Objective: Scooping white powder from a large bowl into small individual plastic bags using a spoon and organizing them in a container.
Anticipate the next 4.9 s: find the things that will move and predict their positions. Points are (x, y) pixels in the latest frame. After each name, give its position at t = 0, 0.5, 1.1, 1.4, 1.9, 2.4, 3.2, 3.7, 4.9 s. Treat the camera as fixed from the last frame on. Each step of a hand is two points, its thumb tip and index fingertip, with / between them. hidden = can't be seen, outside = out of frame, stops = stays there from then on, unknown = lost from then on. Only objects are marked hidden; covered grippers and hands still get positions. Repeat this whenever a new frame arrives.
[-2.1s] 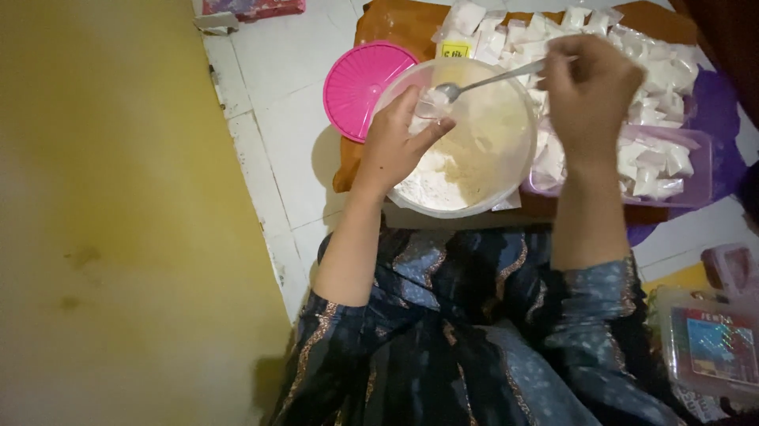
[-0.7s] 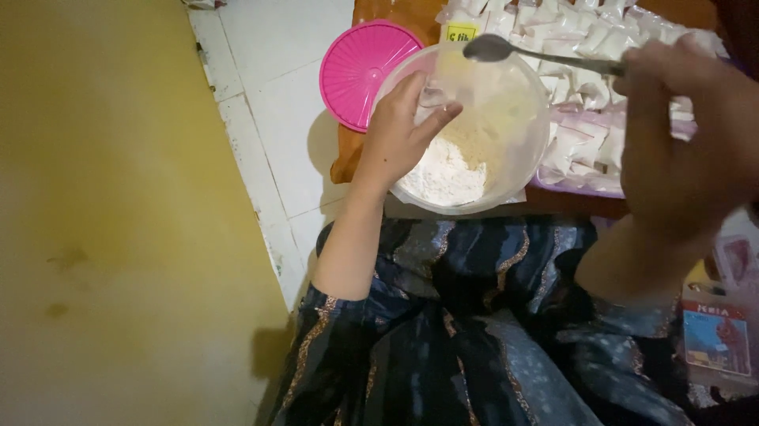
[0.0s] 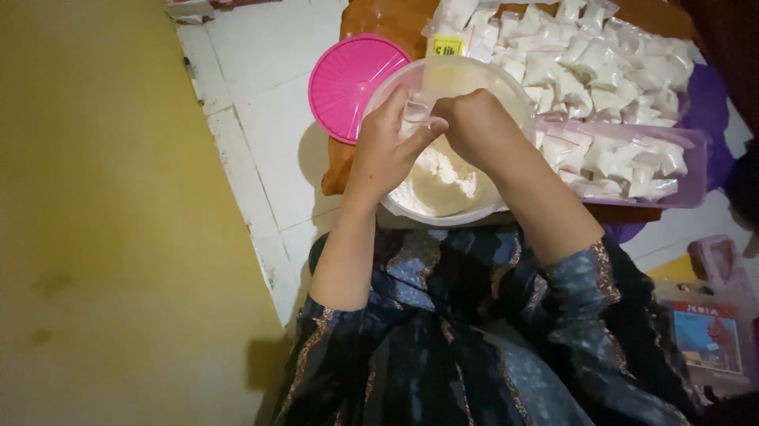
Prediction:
long metal spoon: hidden hidden hidden (447, 110) (494, 74) (539, 70) (485, 102) (447, 107) hidden
small clear plastic bag: (414, 115) (412, 117) (416, 115) (414, 114) (422, 115) (430, 121) (421, 114) stops
left hand: (451, 124)/(424, 113) (448, 123)/(425, 113) (448, 126)/(424, 115) (444, 121)/(423, 96) (448, 128)/(427, 107) (453, 137)/(426, 119) (445, 123)/(427, 106) stops
right hand: (447, 120)/(440, 123) (440, 134)/(437, 134) (450, 117)/(445, 110) (452, 109)/(450, 101) (557, 39)/(546, 33) (628, 20)/(630, 27) (546, 93)/(556, 109) (459, 105)/(453, 96) (442, 138)/(440, 129)

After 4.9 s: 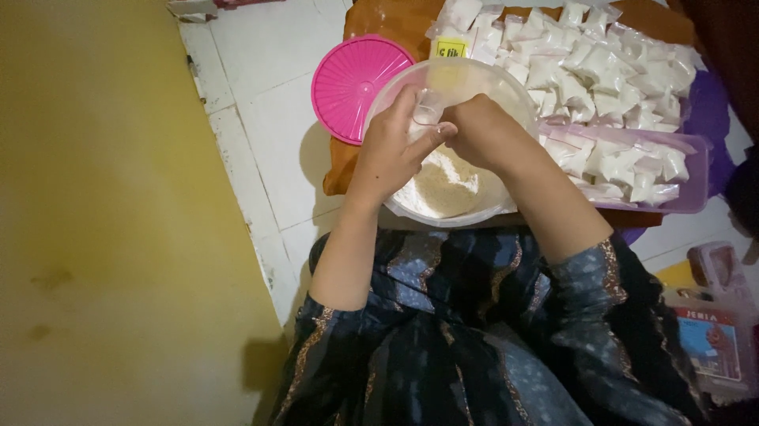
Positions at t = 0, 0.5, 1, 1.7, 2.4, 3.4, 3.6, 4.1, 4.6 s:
long metal spoon: hidden (450, 103) (514, 70) (510, 88) (524, 75) hidden hidden hidden hidden
right hand: (448, 139)/(446, 130) (466, 97)/(458, 88) (584, 40)/(579, 30) (576, 54)/(582, 53) (589, 51)/(591, 51) (456, 126)/(451, 128) (454, 128)/(449, 128) (454, 130)/(450, 128) (458, 116)/(454, 106)

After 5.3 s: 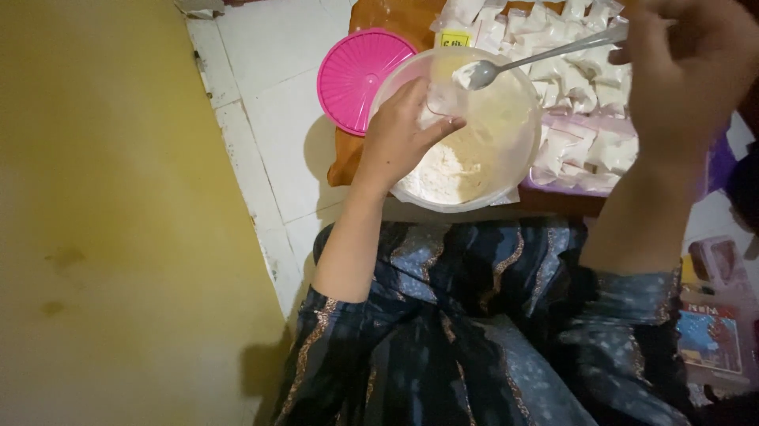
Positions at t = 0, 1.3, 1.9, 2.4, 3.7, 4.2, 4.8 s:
long metal spoon: (546, 52) (480, 105) hidden hidden (493, 77) (549, 56) (496, 96)
left hand: (463, 122)/(434, 96) (450, 106)/(437, 94) (466, 115)/(438, 104) (463, 113)/(438, 101) (459, 108)/(435, 88) (463, 121)/(436, 95) (464, 120)/(440, 99)
right hand: (639, 9)/(643, 5) (512, 91)/(508, 69) (459, 112)/(456, 113) (457, 123)/(454, 125) (542, 55)/(538, 41) (643, 13)/(638, 13) (548, 75)/(558, 88)

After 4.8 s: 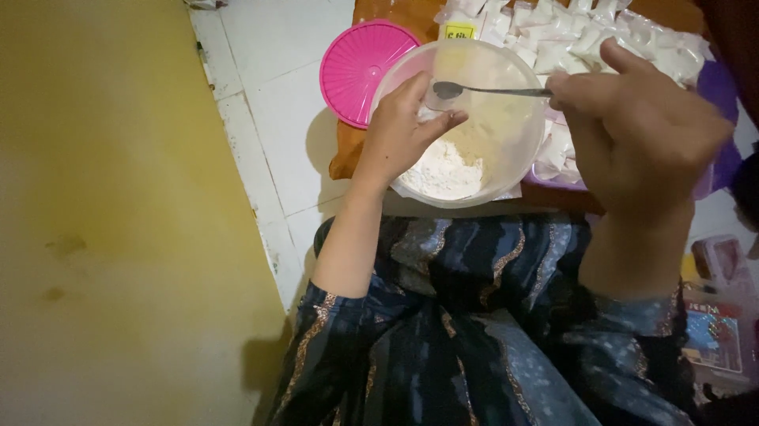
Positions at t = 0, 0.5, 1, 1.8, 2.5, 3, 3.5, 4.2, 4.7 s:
long metal spoon: (500, 91) (508, 72) hidden hidden hidden (481, 71) (553, 40) (487, 92) (543, 63)
left hand: (468, 116)/(444, 94) (456, 100)/(441, 90) (473, 118)/(447, 92) (470, 110)/(445, 92) (467, 109)/(437, 89) (455, 98)/(434, 86) (466, 115)/(438, 83) (467, 115)/(439, 79) (461, 105)/(442, 89)
right hand: (555, 70)/(565, 84) (566, 49)/(556, 47) (463, 106)/(462, 107) (460, 116)/(458, 118) (465, 91)/(459, 89) (525, 46)/(519, 32) outside (541, 61)/(543, 61) (630, 59)/(634, 87)

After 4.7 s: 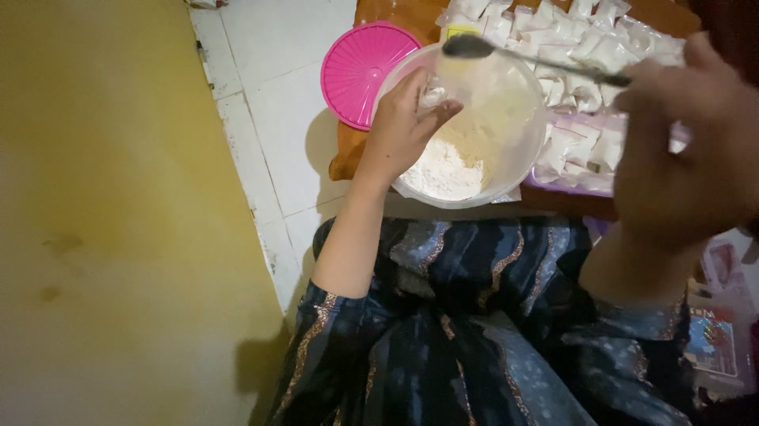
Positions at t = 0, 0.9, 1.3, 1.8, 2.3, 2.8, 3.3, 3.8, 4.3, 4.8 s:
long metal spoon: (543, 63) hidden hidden hidden (499, 64) (549, 51) (497, 85) (490, 89) hidden hidden
left hand: (461, 105)/(442, 89) (469, 114)/(439, 88) (465, 116)/(441, 88) (466, 114)/(430, 59) (459, 105)/(431, 68) (463, 114)/(436, 78) (466, 112)/(437, 73) (460, 104)/(439, 88) (469, 114)/(439, 91) (467, 113)/(439, 94)
right hand: (630, 60)/(633, 88) (464, 113)/(459, 112) (455, 116)/(460, 127) (462, 106)/(457, 93) (561, 36)/(557, 23) (645, 8)/(647, 13) (562, 65)/(567, 76) (526, 70)/(520, 55) (466, 108)/(455, 108) (455, 116)/(456, 129)

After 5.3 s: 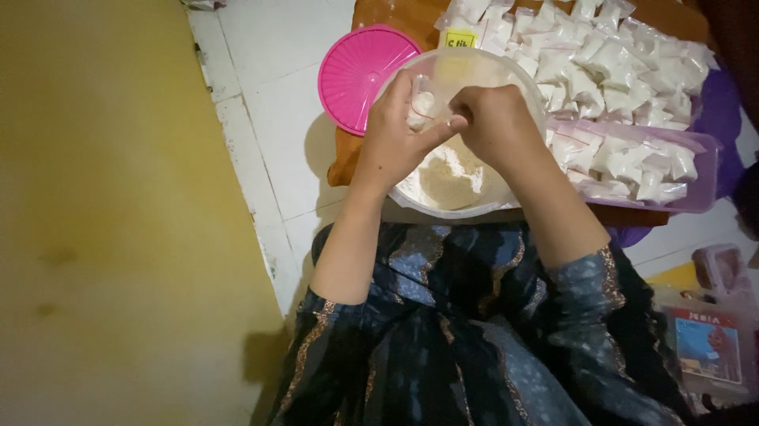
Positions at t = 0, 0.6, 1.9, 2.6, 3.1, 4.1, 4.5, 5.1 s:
long metal spoon: hidden (536, 72) (533, 69) hidden hidden (533, 67) (536, 65) (495, 99)
small clear plastic bag: (422, 103) (425, 102) (430, 103) (432, 109) (432, 112) (425, 104) (439, 107) (435, 103)
left hand: (466, 123)/(433, 81) (456, 108)/(432, 82) (457, 113)/(440, 93) (463, 121)/(434, 110) (460, 121)/(434, 111) (458, 115)/(431, 74) (465, 123)/(439, 87) (463, 116)/(440, 83)
right hand: (463, 120)/(457, 109) (625, 38)/(621, 27) (609, 44)/(609, 43) (459, 122)/(467, 130) (449, 124)/(459, 139) (622, 27)/(618, 20) (632, 20)/(633, 24) (560, 89)/(573, 111)

